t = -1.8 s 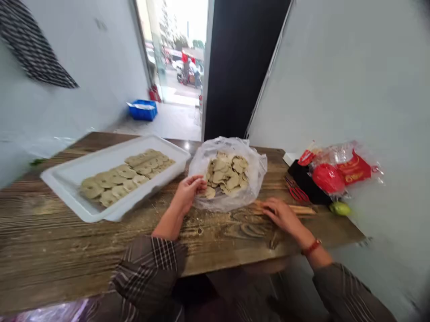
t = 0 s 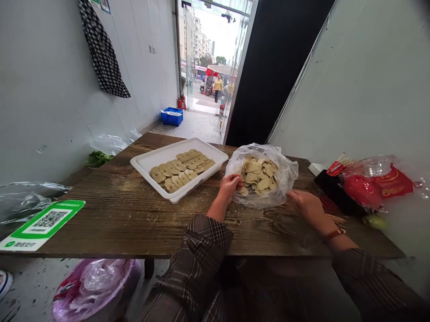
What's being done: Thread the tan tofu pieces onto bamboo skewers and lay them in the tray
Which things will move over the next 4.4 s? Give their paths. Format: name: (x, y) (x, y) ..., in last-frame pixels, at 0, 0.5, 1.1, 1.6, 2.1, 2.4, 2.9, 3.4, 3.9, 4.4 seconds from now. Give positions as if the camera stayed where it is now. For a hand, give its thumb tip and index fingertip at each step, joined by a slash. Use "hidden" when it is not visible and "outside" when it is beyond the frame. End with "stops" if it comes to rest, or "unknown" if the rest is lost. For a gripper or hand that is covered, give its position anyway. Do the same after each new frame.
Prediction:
bamboo skewer: (306, 207) (282, 184) (264, 190) (283, 191) stops
tan tofu slice: hidden hidden hidden hidden hidden hidden hidden (232, 175) (232, 171) (240, 163)
left hand: (242, 177)/(240, 177) (245, 175)/(242, 175) (248, 175)/(244, 177) (247, 172)/(244, 170) (254, 169)/(253, 162) (257, 165)/(250, 163) (238, 175)/(237, 172) (231, 177)/(229, 172) (230, 170)/(229, 170) (240, 163)/(239, 161)
right hand: (288, 196)/(288, 199) (267, 171)/(261, 172) (246, 181)/(245, 185) (281, 166)/(274, 167) (284, 165)/(276, 165) (283, 165)/(276, 165) (281, 167)/(274, 167) stops

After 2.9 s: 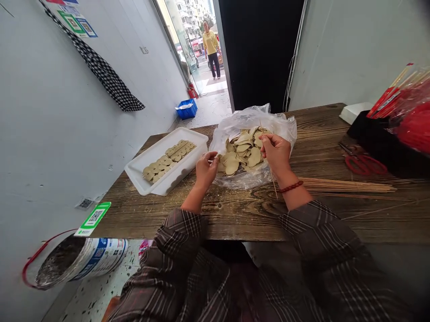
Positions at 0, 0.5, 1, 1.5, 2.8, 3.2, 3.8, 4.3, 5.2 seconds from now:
bamboo skewer: (269, 168) (269, 169) (271, 171) (271, 168) (270, 171) (262, 171) (256, 177) (253, 176) (239, 173)
tan tofu slice: hidden (214, 159) (214, 155) (225, 143) (218, 152) stops
tan tofu slice: hidden hidden hidden hidden hidden (222, 157) (232, 164) (228, 160) (215, 153)
left hand: (217, 159)/(218, 155) (211, 162)/(210, 157) (209, 155)/(210, 155) (223, 144)/(222, 141) (223, 167)/(222, 165) (224, 152)/(220, 151) (236, 165)/(233, 160) (226, 161)/(223, 162) (213, 155)/(211, 154)
right hand: (262, 136)/(258, 138) (260, 138)/(256, 140) (260, 138)/(256, 141) (261, 137)/(256, 139) (258, 139)/(254, 142) (245, 147)/(242, 150) (236, 157)/(236, 161) (236, 158)/(236, 159) (231, 171)/(225, 169)

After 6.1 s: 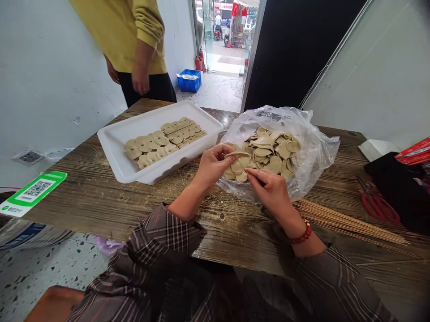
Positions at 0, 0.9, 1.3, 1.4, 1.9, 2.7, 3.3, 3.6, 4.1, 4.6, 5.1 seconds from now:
bamboo skewer: (262, 182) (257, 182) (257, 179) (257, 180) (261, 181) (263, 183) (263, 171) (265, 170) (262, 171) (258, 176) (257, 178)
tan tofu slice: (238, 155) (238, 155) (239, 155) (240, 155) (245, 160) (247, 162) (258, 152) (258, 152) (246, 160) (243, 165) (242, 167)
tan tofu slice: hidden hidden hidden hidden hidden hidden hidden (237, 157) (226, 147) (223, 150) (222, 149)
left hand: (240, 158)/(235, 156) (236, 155)/(232, 154) (238, 156)/(235, 155) (238, 157)/(235, 156) (245, 163)/(239, 162) (247, 159)/(242, 166) (234, 164)/(231, 163) (236, 161)/(235, 163) (228, 153)/(223, 145) (224, 151)/(222, 146) (223, 150)/(222, 145)
right hand: (249, 176)/(242, 172) (248, 177)/(243, 175) (250, 175)/(243, 174) (250, 175)/(244, 175) (250, 174)/(245, 175) (250, 173)/(245, 173) (259, 165)/(254, 165) (259, 164)/(255, 164) (255, 173)/(249, 172) (251, 177)/(246, 177) (250, 179)/(244, 179)

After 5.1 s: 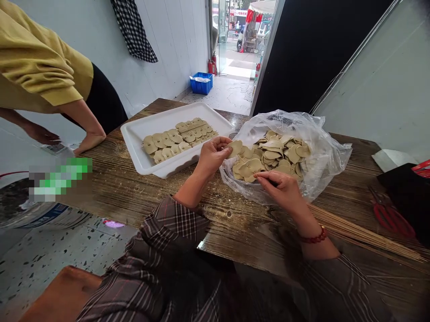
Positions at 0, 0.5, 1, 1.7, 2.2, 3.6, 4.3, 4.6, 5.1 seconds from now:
tan tofu slice: (234, 148) (237, 148) (240, 148) (240, 151) (240, 152) (245, 153) (247, 152) (240, 145) (253, 156)
left hand: (234, 149)/(233, 145) (235, 151)/(235, 147) (238, 152)/(237, 151) (239, 150)/(236, 150) (238, 150)/(236, 150) (250, 156)/(248, 154) (250, 153)/(252, 154) (240, 146)/(243, 145) (255, 158)/(257, 158)

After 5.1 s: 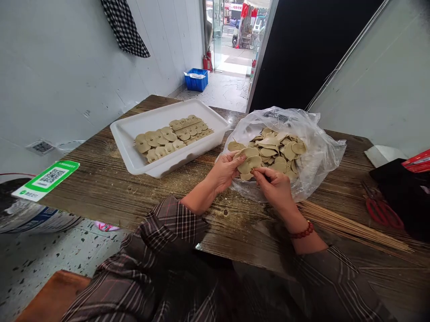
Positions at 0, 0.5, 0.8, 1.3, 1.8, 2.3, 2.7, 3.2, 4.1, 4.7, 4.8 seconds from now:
bamboo skewer: (263, 175) (271, 164) (270, 164) (270, 164) (266, 168) (262, 175) stops
tan tofu slice: (251, 164) (267, 152) (265, 153) (265, 153) (256, 158) (249, 167) stops
tan tofu slice: (249, 154) (264, 144) (263, 143) (262, 145) (253, 150) (244, 160) stops
tan tofu slice: hidden hidden hidden (246, 164) (230, 146) (224, 143) (223, 141) (228, 142) (228, 142) (231, 144) (231, 144)
left hand: (250, 156)/(253, 156) (241, 157)/(241, 159) (248, 174)/(242, 171) (247, 172)/(245, 173) (233, 148)/(229, 145) (226, 146)/(225, 138) (225, 145)/(224, 138) (228, 146)/(227, 145) (226, 144)/(222, 142) (229, 146)/(226, 144) (229, 146)/(226, 144)
right hand: (254, 172)/(249, 174) (269, 162)/(264, 162) (267, 162)/(262, 163) (267, 162)/(263, 163) (263, 168)/(258, 167) (256, 176)/(251, 178) stops

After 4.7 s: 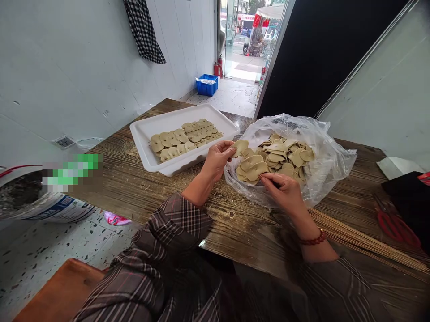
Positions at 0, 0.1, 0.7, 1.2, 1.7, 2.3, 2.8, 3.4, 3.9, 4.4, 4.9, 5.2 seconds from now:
bamboo skewer: (269, 179) (269, 179) (267, 179) (268, 179) (267, 179) (267, 179) (271, 174) (281, 166) (280, 166) (277, 166) (270, 178) (270, 177)
tan tofu slice: (256, 170) (257, 170) (256, 169) (256, 169) (254, 169) (253, 168) (262, 165) (276, 157) (275, 158) (272, 160) (258, 171) (259, 170)
tan tofu slice: (251, 163) (252, 163) (251, 161) (252, 161) (250, 161) (249, 160) (258, 157) (273, 150) (272, 150) (269, 151) (253, 164) (254, 163)
tan tofu slice: (240, 148) (240, 148) (246, 149) (245, 148) (241, 148) (242, 147) (252, 148) (268, 139) (267, 139) (263, 140) (245, 154) (246, 154)
tan tofu slice: hidden hidden hidden hidden hidden hidden hidden hidden (247, 154) (244, 150) (230, 137) (229, 136)
left hand: (238, 149)/(235, 147) (238, 149)/(235, 147) (244, 150)/(241, 145) (249, 154)/(248, 150) (245, 149)/(248, 148) (247, 149)/(249, 149) (249, 150)/(251, 150) (243, 169)/(242, 167) (244, 163)/(243, 164) (245, 150)/(239, 147) (226, 138)/(222, 136) (226, 137)/(222, 135)
right hand: (262, 179)/(257, 179) (262, 179)/(257, 179) (260, 176)/(256, 178) (260, 176)/(256, 177) (259, 178)/(255, 179) (262, 178)/(256, 177) (268, 174)/(263, 173) (279, 167)/(274, 165) (278, 168)/(273, 167) (276, 170)/(271, 168) (266, 179)/(261, 180) (265, 179)/(261, 180)

